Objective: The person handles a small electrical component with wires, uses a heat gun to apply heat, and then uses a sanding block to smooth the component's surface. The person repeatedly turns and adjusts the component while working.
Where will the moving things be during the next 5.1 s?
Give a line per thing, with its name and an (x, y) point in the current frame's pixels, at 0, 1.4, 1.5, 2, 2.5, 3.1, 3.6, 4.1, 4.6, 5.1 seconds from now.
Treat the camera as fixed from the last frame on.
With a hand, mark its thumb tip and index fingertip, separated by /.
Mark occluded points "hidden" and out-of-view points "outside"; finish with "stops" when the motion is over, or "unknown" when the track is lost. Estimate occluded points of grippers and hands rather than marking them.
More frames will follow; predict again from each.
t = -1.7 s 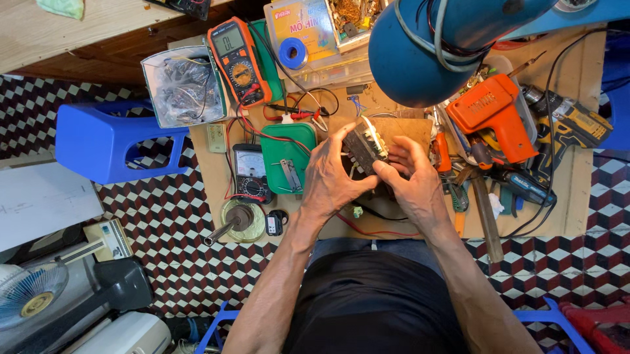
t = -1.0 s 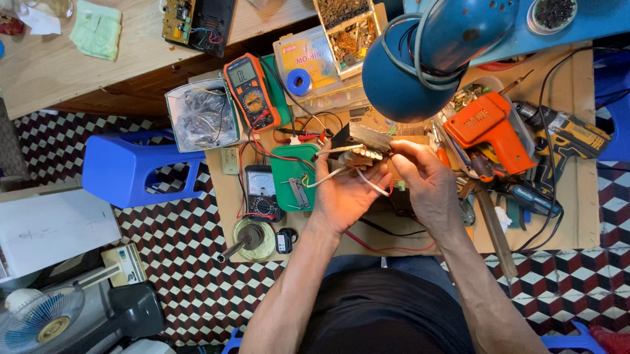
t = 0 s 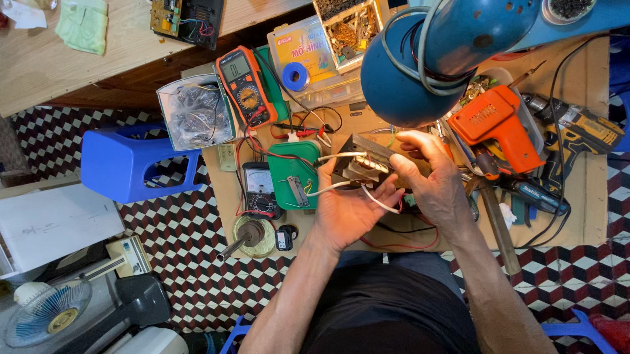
small transformer with white wires: (364, 162) (386, 163) (386, 163) (383, 160) (376, 162) (383, 159) (382, 165) (384, 164) (385, 162) (388, 161)
left hand: (334, 158)/(380, 163) (375, 178)/(357, 150) (378, 179)/(358, 151) (383, 179)/(360, 150) (349, 161)/(368, 147) (368, 167)/(382, 158) (368, 169)/(380, 158) (369, 167)/(380, 155) (370, 166)/(382, 156) (368, 167)/(381, 163)
right hand: (396, 161)/(397, 143) (415, 167)/(398, 160) (413, 168)/(395, 162) (405, 170)/(390, 165) (395, 169)/(397, 160) (376, 184)/(390, 161) (390, 183)/(392, 163) (395, 182)/(395, 163) stops

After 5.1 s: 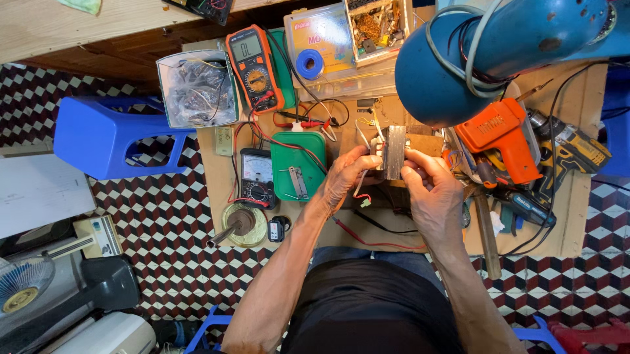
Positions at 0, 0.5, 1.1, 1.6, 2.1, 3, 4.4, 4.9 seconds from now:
small transformer with white wires: (395, 152) (395, 152) (400, 144) (406, 145) (414, 154) (412, 161) (400, 147) (399, 149)
left hand: (375, 157)/(385, 154) (378, 151)/(385, 153) (386, 135)/(386, 142) (392, 140)/(396, 136) (381, 150)/(391, 132) (400, 156)/(406, 138) (390, 134)/(389, 123) (389, 135)/(384, 124)
right hand: (404, 170)/(406, 153) (402, 168)/(421, 138) (395, 161)/(424, 125) (405, 164)/(435, 127) (439, 157)/(428, 135) (433, 168)/(417, 154) (419, 165)/(408, 161) (418, 163)/(409, 160)

